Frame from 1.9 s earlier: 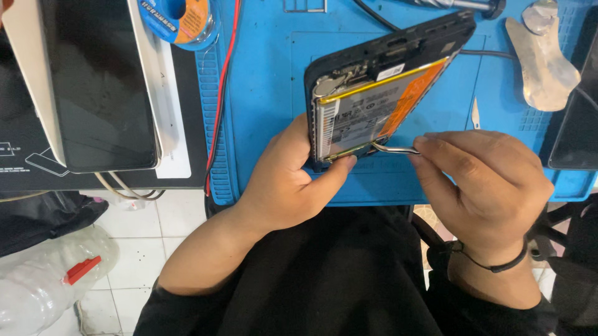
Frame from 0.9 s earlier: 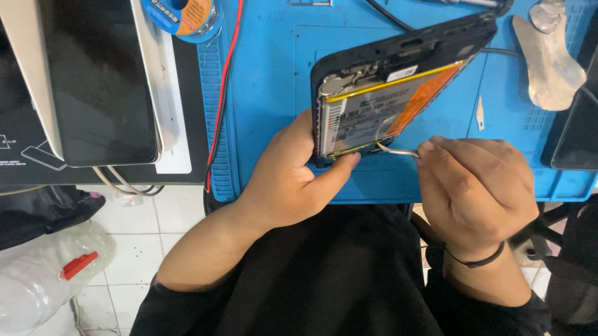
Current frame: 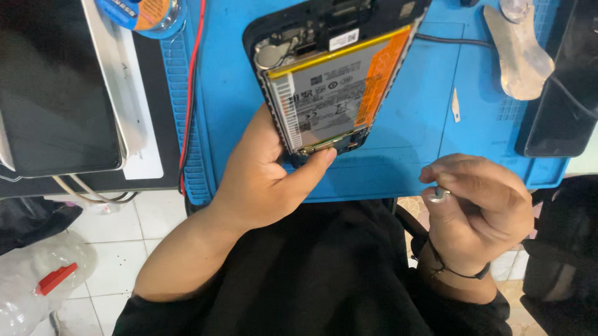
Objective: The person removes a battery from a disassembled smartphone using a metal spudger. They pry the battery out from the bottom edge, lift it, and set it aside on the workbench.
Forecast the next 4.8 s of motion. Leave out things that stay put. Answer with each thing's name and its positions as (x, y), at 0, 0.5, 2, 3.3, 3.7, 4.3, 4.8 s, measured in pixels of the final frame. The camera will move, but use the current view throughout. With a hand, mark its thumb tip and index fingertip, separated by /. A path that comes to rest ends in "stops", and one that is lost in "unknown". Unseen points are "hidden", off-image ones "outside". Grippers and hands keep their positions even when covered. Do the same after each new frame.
opened smartphone with exposed battery: (329, 82) (335, 85) (390, 84) (390, 79) (360, 70) (359, 69) (347, 68)
curved metal tweezers: (441, 192) (452, 203) (375, 158) (375, 163) (373, 161) (366, 161) (361, 157)
left hand: (332, 156)/(323, 110) (330, 156)/(326, 118) (339, 154)/(339, 102) (340, 152)/(338, 100) (343, 150)/(328, 89) (341, 149)/(324, 89) (346, 149)/(315, 83)
right hand: (425, 182)/(448, 181) (434, 194)/(455, 187) (373, 158)/(392, 151) (363, 162)/(378, 151) (364, 164)/(379, 154) (356, 158)/(373, 154) (354, 153)/(368, 155)

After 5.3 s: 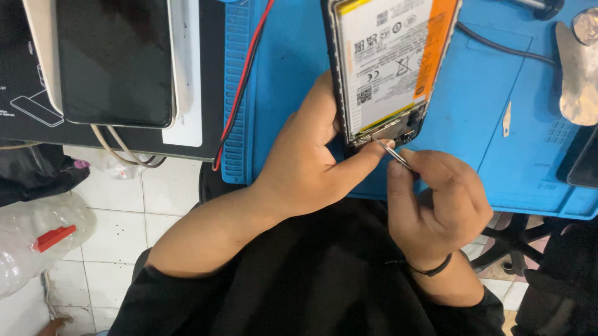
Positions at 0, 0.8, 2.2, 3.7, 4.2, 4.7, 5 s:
opened smartphone with exposed battery: (389, 60) (409, 60) (402, 59) (386, 56) (392, 59) stops

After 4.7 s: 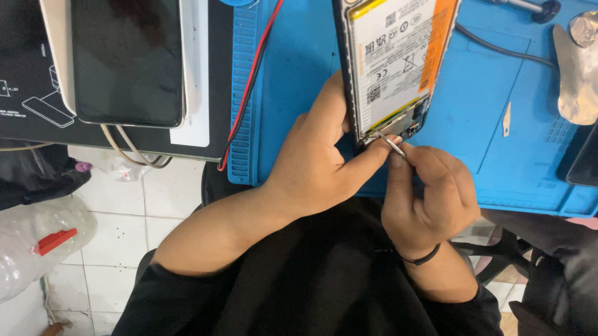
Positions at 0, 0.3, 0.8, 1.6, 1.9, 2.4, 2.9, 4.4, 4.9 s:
opened smartphone with exposed battery: (397, 60) (397, 59) (394, 59) (396, 60) (399, 60) (409, 63) (422, 66) (405, 63) (397, 62)
curved metal tweezers: (399, 151) (399, 151) (401, 154) (401, 154) (400, 153) (426, 145) (424, 155) (402, 153) (397, 155)
left hand: (392, 142)/(373, 72) (393, 142)/(373, 72) (391, 143)/(372, 74) (394, 143)/(372, 76) (392, 144)/(372, 74) (394, 148)/(374, 78) (391, 150)/(378, 86) (389, 151)/(373, 79) (390, 148)/(376, 79)
right hand: (396, 148)/(412, 150) (396, 146)/(412, 148) (395, 151)/(415, 151) (396, 151)/(416, 153) (397, 149)/(413, 150) (420, 144)/(439, 147) (418, 154)/(438, 150) (404, 144)/(419, 150) (409, 145)/(415, 156)

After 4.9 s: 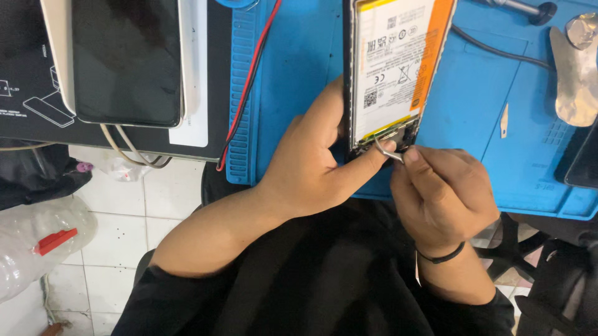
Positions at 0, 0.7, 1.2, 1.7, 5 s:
opened smartphone with exposed battery: (394, 63) (394, 60) (395, 65) (383, 64) (358, 76)
curved metal tweezers: (395, 156) (394, 156) (401, 156) (441, 188) hidden
left hand: (387, 149)/(374, 80) (389, 148)/(377, 85) (385, 150)/(372, 82) (384, 149)/(370, 84) (371, 145)/(369, 87)
right hand: (407, 146)/(412, 157) (402, 151)/(407, 152) (397, 154)/(417, 156) (433, 178)/(460, 180) outside

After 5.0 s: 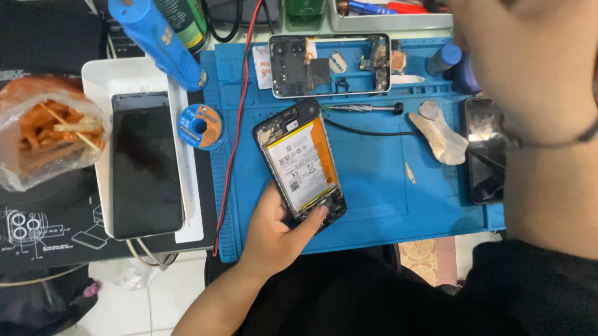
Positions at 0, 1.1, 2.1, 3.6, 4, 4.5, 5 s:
opened smartphone with exposed battery: (301, 166) (341, 156) (341, 156) (320, 155) (319, 153) (317, 154) (314, 153)
curved metal tweezers: hidden (350, 206) (341, 214) stops
left hand: (324, 210)/(311, 171) (335, 215)/(316, 174) (331, 214)/(316, 171) (333, 211)/(315, 179) (331, 208)/(314, 180) stops
right hand: outside (358, 208)/(360, 198) (349, 212)/(350, 211) (347, 206)/(347, 215) (349, 206)/(346, 212) (349, 207)/(347, 216) (344, 203)/(346, 215)

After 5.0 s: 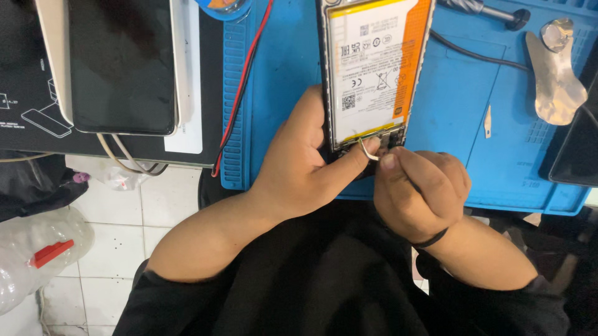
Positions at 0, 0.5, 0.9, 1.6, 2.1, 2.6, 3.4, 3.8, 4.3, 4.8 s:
opened smartphone with exposed battery: (374, 65) (382, 73) (426, 93) (434, 96) (433, 92) (438, 99) (410, 91) (354, 101) (372, 99) (349, 86)
curved metal tweezers: (375, 158) (403, 161) (452, 197) (409, 194) (440, 171) (466, 155) (504, 163) (560, 220) (490, 237) (534, 214)
thin green strip: hidden hidden hidden hidden hidden (413, 136) (445, 145) (539, 176) (505, 183) (498, 174)
left hand: (374, 148)/(359, 110) (375, 152)/(362, 106) (381, 157)/(376, 111) (385, 159)/(382, 107) (380, 152)/(389, 102) (381, 154)/(391, 105) (378, 155)/(376, 121) (360, 158)/(360, 144) (366, 164)/(364, 135) (354, 153)/(347, 115)
right hand: (387, 145)/(388, 161) (391, 165)/(417, 160) (396, 179)/(437, 170) (387, 151)/(428, 153) (411, 143)/(456, 119) (434, 123)/(441, 113) (463, 135)/(484, 120) (560, 188)/outside (475, 203)/(494, 192) (502, 199)/(511, 191)

